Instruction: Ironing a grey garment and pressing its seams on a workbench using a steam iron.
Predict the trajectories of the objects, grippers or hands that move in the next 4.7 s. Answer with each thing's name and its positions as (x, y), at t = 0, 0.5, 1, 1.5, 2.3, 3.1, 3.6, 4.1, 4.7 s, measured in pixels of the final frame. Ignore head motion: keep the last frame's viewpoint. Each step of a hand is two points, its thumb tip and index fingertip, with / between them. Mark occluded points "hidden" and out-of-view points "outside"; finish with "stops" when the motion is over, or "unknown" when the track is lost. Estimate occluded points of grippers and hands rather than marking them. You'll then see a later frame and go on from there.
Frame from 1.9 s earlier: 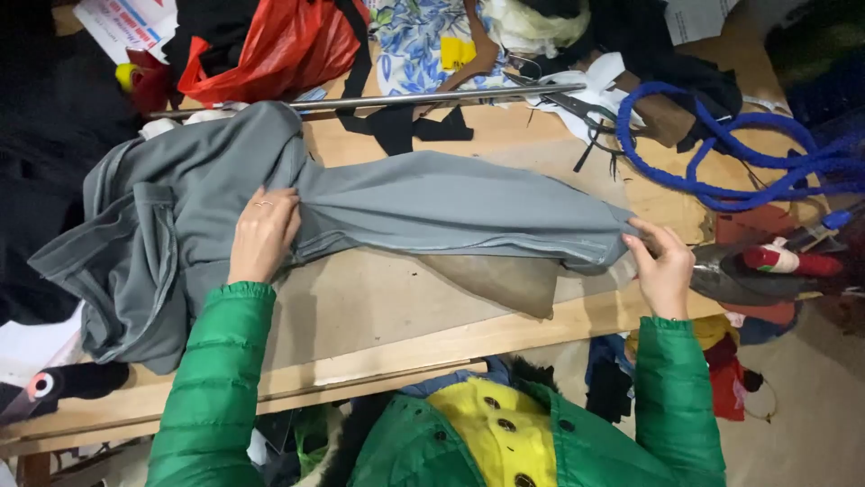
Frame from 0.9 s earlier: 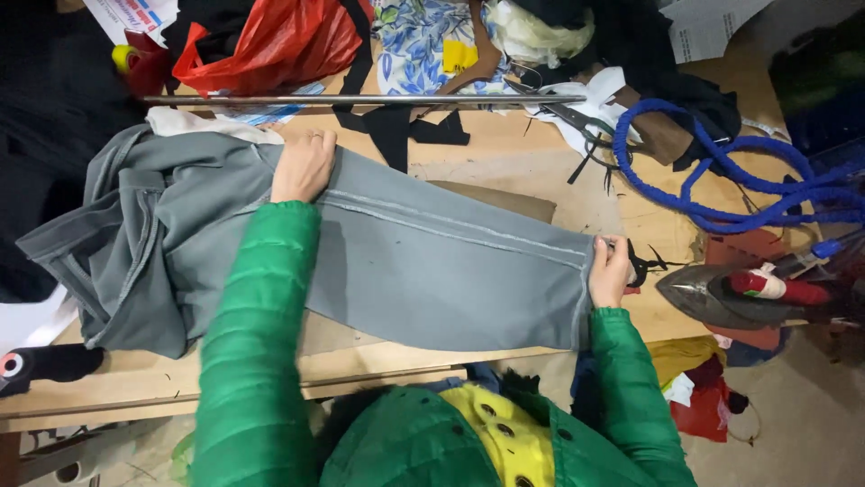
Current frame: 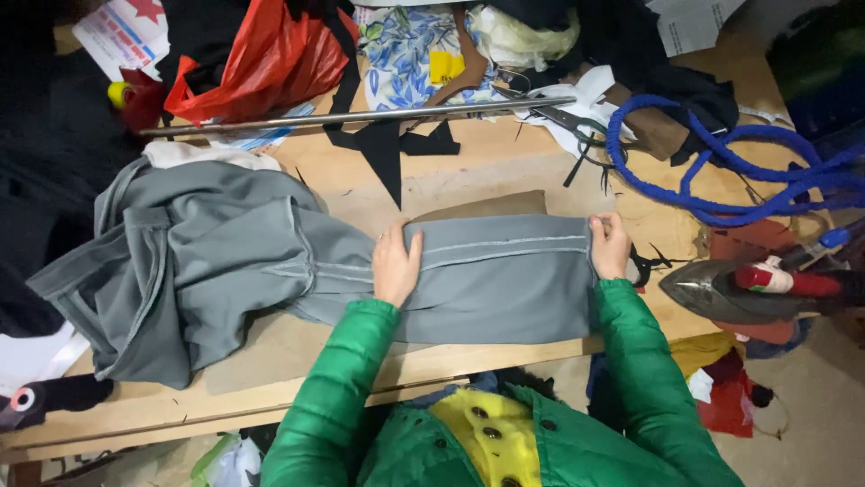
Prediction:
left hand: (420, 233)/(409, 218) (333, 252)/(308, 255) (354, 231)/(338, 233) (499, 286)/(485, 244) (536, 282)/(521, 245) (493, 266)/(480, 229) (496, 282)/(496, 245) stops
right hand: (596, 218)/(596, 216) (619, 235)/(617, 231) (569, 223)/(567, 221) (516, 261)/(519, 228) (521, 261)/(525, 225) (527, 258)/(531, 224) (549, 261)/(552, 230) (655, 406)/(637, 398) (763, 427)/(728, 445)

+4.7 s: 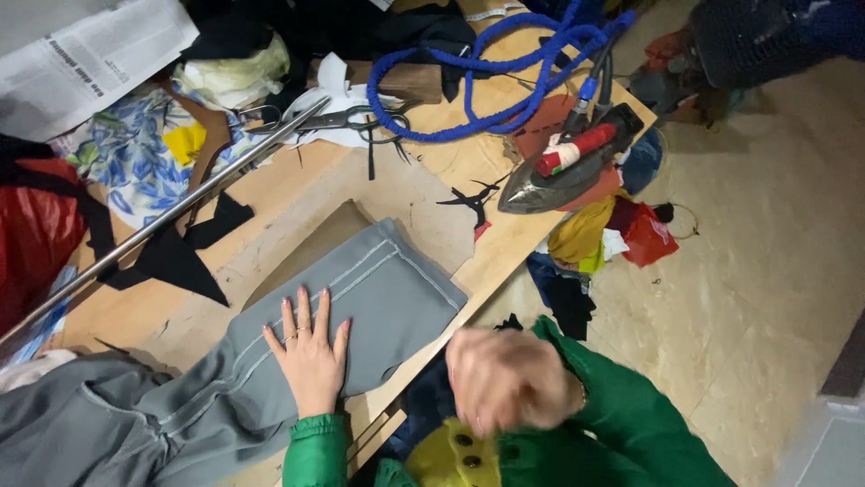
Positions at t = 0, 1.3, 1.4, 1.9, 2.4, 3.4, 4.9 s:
steam iron with red handle: (565, 165) (531, 195) (498, 213) (340, 310) (277, 340) (289, 319) (278, 343)
wooden workbench drawer: (374, 437) (374, 437) (374, 437) (374, 437) (374, 437) outside hidden
left hand: (347, 323)/(325, 291) (326, 337)/(280, 331) (316, 343)/(270, 339) (293, 366)/(253, 363) (327, 385)/(319, 381) outside/(303, 481) (313, 409)/(291, 411)
right hand: (490, 402)/(486, 428) (522, 196)/(522, 172) (491, 217)/(483, 181) (318, 328)/(296, 285) (230, 368)/(222, 317) (249, 330)/(234, 284) (232, 374)/(225, 321)

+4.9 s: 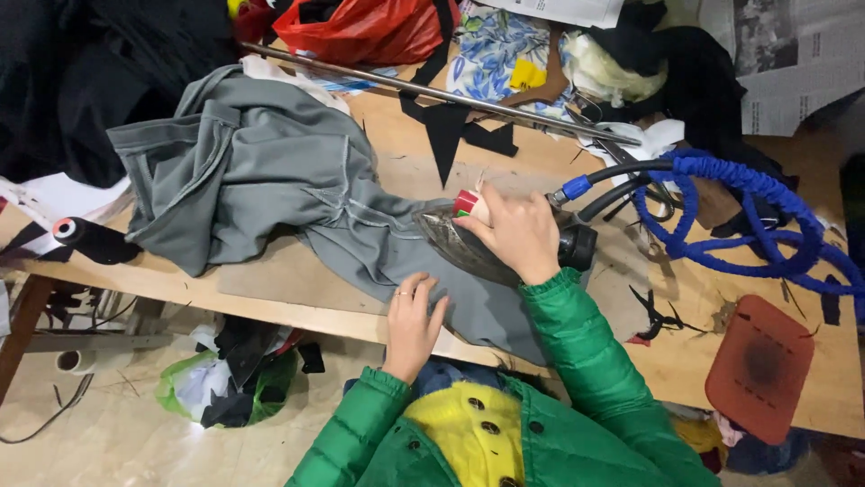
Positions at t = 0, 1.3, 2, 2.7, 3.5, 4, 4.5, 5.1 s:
steam iron with red handle: (493, 239) (558, 281) (502, 242) (504, 240) (515, 259) (523, 259) stops
large tailor's scissors: (624, 160) (624, 160) (624, 160) (624, 160) (624, 160) (624, 160) (624, 160) (649, 185)
left hand: (444, 298)/(436, 283) (455, 255)/(446, 226) (432, 267)/(428, 261) (427, 279)/(426, 273) (455, 275)/(453, 258) (453, 282)/(451, 265) (493, 285)/(492, 262) (482, 288)/(483, 267)
right hand: (456, 224)/(483, 192) (538, 267)/(560, 243) (466, 227)/(499, 201) (469, 221)/(501, 196) (478, 256)/(500, 212) (699, 308)/(706, 299) (700, 214)/(698, 206) (663, 214)/(676, 200)

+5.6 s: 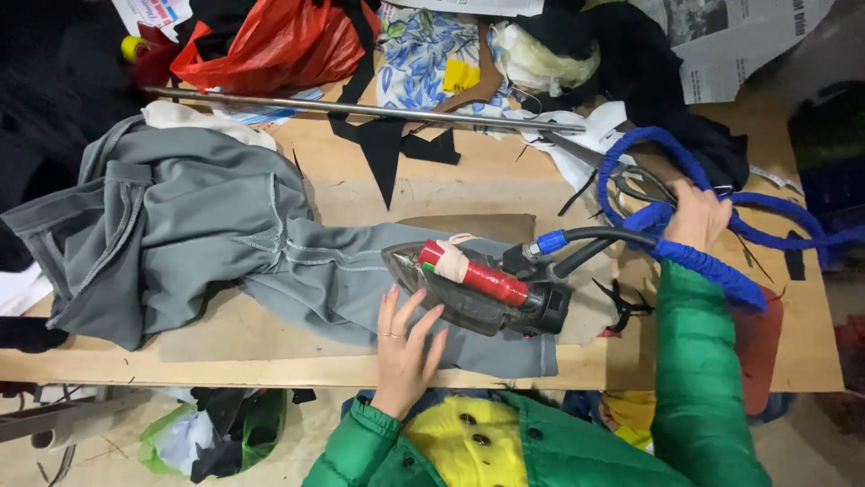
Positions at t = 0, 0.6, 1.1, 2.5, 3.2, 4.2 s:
large tailor's scissors: (622, 170) (684, 211) (692, 203) (682, 442) (681, 359) (340, 367)
left hand: (441, 329)/(440, 310) (491, 293)/(474, 257) (488, 295)/(461, 263) (488, 290)/(463, 266) (339, 258)/(329, 247) (132, 168)/(124, 180)
right hand: (673, 208)/(670, 188) (713, 246)/(723, 238) (739, 269)/(747, 245) outside/(698, 477) (668, 377)/(649, 379) (348, 416)/(326, 377)

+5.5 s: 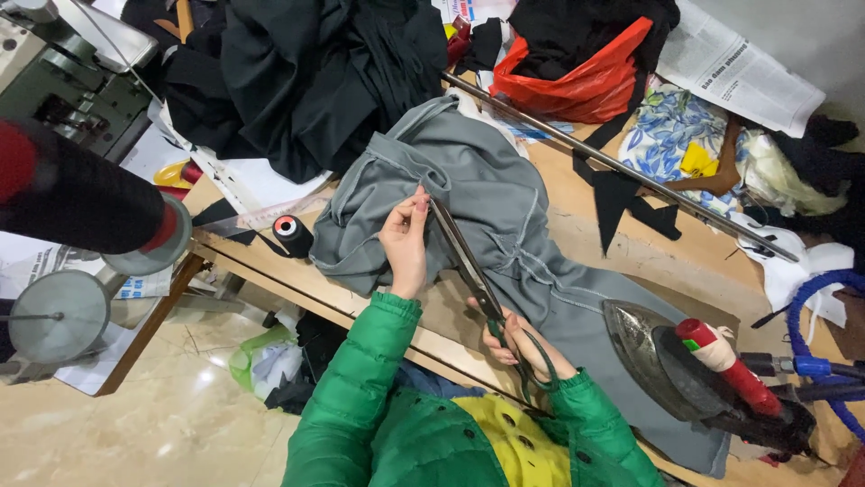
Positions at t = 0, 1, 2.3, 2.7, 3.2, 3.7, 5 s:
large tailor's scissors: (489, 308) (489, 306) (501, 318) (506, 318) (543, 231) (564, 180) (551, 166)
left hand: (421, 200)/(427, 211) (425, 209)/(431, 221) (406, 179)/(410, 184) (397, 198)/(394, 196) (441, 258)/(437, 246) (445, 279)/(440, 262) (449, 278)/(442, 265)
right hand: (508, 307)/(472, 310) (509, 307)/(479, 322) (515, 337)/(483, 315) (520, 335)/(485, 309) (527, 250)/(536, 235) (563, 198)/(564, 169) (561, 204)/(571, 177)

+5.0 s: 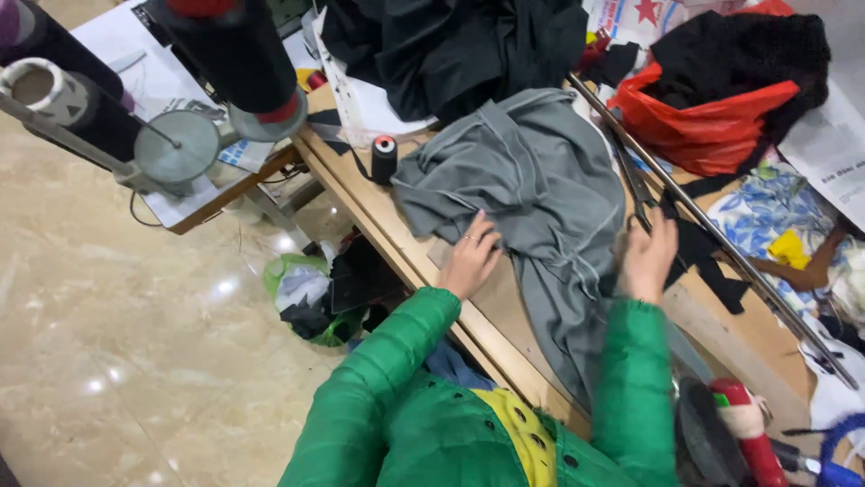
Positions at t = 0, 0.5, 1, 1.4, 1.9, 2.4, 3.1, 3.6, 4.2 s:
steam iron with red handle: (730, 433) (730, 433) (728, 434) (751, 473) (748, 445) (715, 384) (757, 459) (736, 424) (713, 376)
left hand: (503, 253)/(502, 238) (629, 391)/(627, 364) (633, 396)/(625, 370) (663, 392)/(669, 356) (637, 364)/(641, 329) (652, 359)/(648, 318) (661, 393)/(670, 352) (643, 367)/(639, 326) (637, 361)/(630, 315)
right hand: (635, 230)/(656, 208) (746, 421)/(793, 400) (706, 391)/(742, 375) (742, 449)/(766, 431) (724, 416)/(749, 400) (686, 337)/(715, 336) (748, 429)/(775, 444) (713, 393)/(744, 400) (683, 337)/(715, 333)

